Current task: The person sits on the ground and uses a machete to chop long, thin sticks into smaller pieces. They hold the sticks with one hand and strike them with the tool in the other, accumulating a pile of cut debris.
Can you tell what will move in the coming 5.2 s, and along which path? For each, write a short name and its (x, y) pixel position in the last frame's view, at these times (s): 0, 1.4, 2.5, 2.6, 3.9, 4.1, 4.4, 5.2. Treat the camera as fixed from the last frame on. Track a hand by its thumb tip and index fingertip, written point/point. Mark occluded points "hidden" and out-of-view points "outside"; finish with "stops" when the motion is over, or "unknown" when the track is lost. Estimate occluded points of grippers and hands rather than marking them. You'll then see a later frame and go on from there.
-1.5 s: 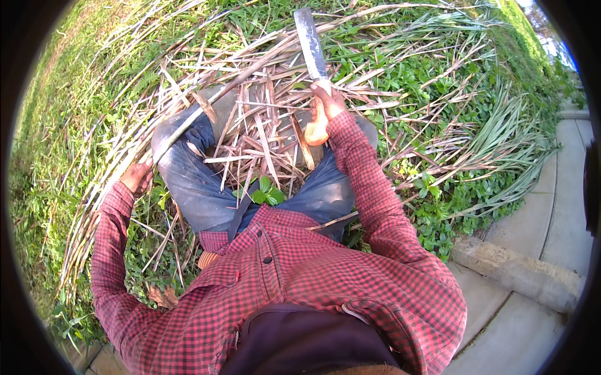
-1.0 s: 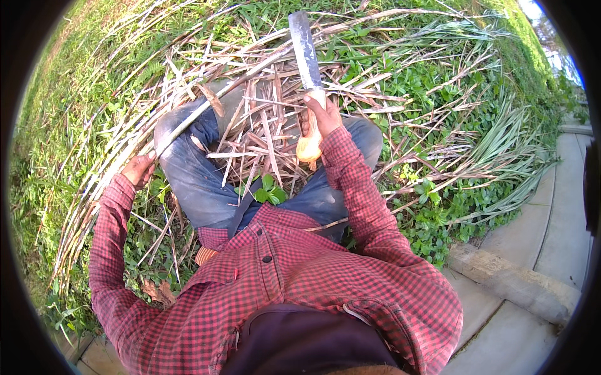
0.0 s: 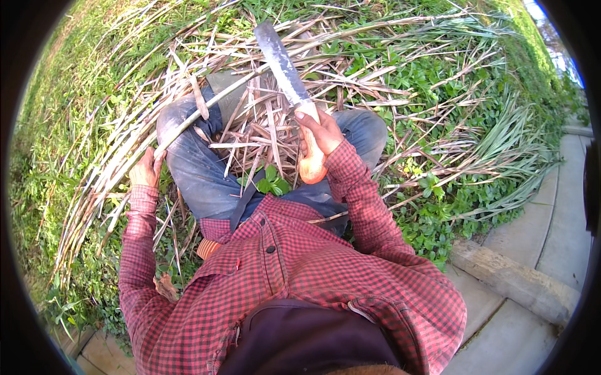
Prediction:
machete with orange handle: (294, 90) (263, 112) (301, 74) (291, 79) (307, 70) (326, 54) (341, 59) (350, 60)
long thin cane stalk: (239, 82) (221, 93) (234, 86) (234, 87) (255, 75) (247, 76) (257, 72) (227, 76)
left hand: (162, 153)/(153, 155) (159, 149)/(157, 162) (162, 140)/(151, 161) (162, 140)/(150, 161) (162, 142)/(153, 160) (162, 144)/(152, 162) (164, 139)/(153, 161) (116, 187)/(109, 191)
right hand: (297, 116)/(296, 117) (280, 140)/(282, 129) (296, 95)/(296, 96) (291, 103)/(290, 102) (319, 90)/(318, 93) (327, 69)/(326, 74) (340, 72)/(340, 75) (349, 71)/(348, 77)

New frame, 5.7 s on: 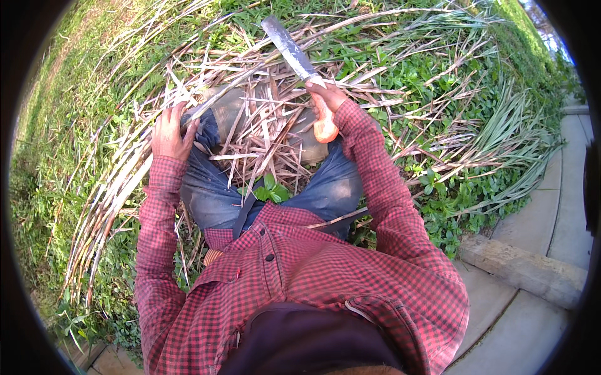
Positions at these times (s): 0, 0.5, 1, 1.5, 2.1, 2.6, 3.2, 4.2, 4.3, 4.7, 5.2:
machete with orange handle: (304, 70) (283, 89) (334, 61) (272, 113) (264, 128) (369, 75) (353, 59) (365, 43) (342, 51) (302, 68) (280, 94)
long thin cane stalk: (227, 88) (228, 96) (232, 104) (232, 106) (221, 113) (233, 80) (238, 88) (240, 82) (240, 83) (233, 90) (224, 98)
left hand: (194, 121)/(181, 102) (167, 133)/(161, 132) (169, 171)/(161, 176) (168, 171)/(158, 178) (169, 172)/(160, 180) (121, 189)/(120, 198) (140, 185)/(131, 182) (139, 187)/(137, 203) (138, 187)/(136, 203) (141, 190)/(134, 185) (145, 183)/(140, 196)
right hand: (307, 85)/(309, 90) (283, 107)/(284, 109) (330, 75)/(331, 79) (281, 137)/(280, 133) (273, 153)/(271, 144) (364, 91)/(363, 95) (348, 71)/(348, 76) (362, 50)/(361, 57) (340, 61)/(340, 67) (305, 82)/(305, 86) (286, 115)/(287, 112)

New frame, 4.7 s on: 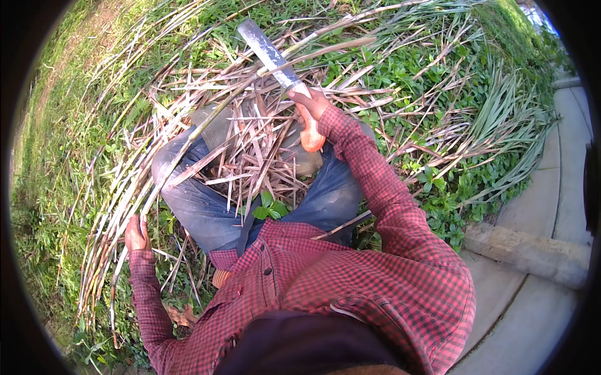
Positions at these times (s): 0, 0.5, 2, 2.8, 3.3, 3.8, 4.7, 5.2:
machete with orange handle: (286, 79) (267, 109) (304, 94) (391, 97) (364, 83) (349, 86) (374, 93) (367, 71)
long thin cane stalk: (221, 108) (212, 118) (234, 114) (267, 98) (249, 89) (236, 91) (260, 78) (230, 121)
left hand: (142, 219)/(135, 214) (145, 212)/(142, 224) (161, 216)/(152, 217) (220, 130)/(224, 148) (207, 133)/(202, 125) (254, 79)/(252, 59) (279, 65)/(274, 79) (218, 130)/(211, 148)
right hand: (290, 94)/(291, 97) (275, 130)/(276, 125) (308, 119)/(308, 118) (386, 112)/(380, 117) (363, 98)/(361, 104) (345, 103)/(344, 105) (365, 115)/(364, 113) (364, 85)/(362, 90)

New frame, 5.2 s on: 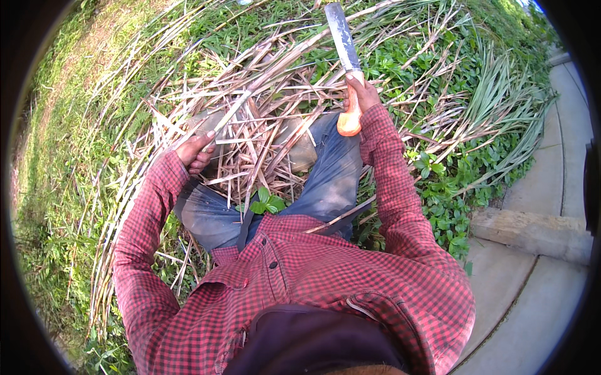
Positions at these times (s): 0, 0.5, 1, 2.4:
machete with orange handle: (350, 64) (301, 86) (305, 95) (290, 115)
long thin cane stalk: (224, 123) (216, 137) (214, 125) (227, 131)
left hand: (212, 132)/(207, 150) (213, 140)/(209, 156) (214, 133)/(205, 132) (227, 142)/(215, 135)
right hand: (348, 77)/(348, 83) (301, 101)/(301, 104) (308, 119)/(309, 116) (297, 133)/(297, 133)

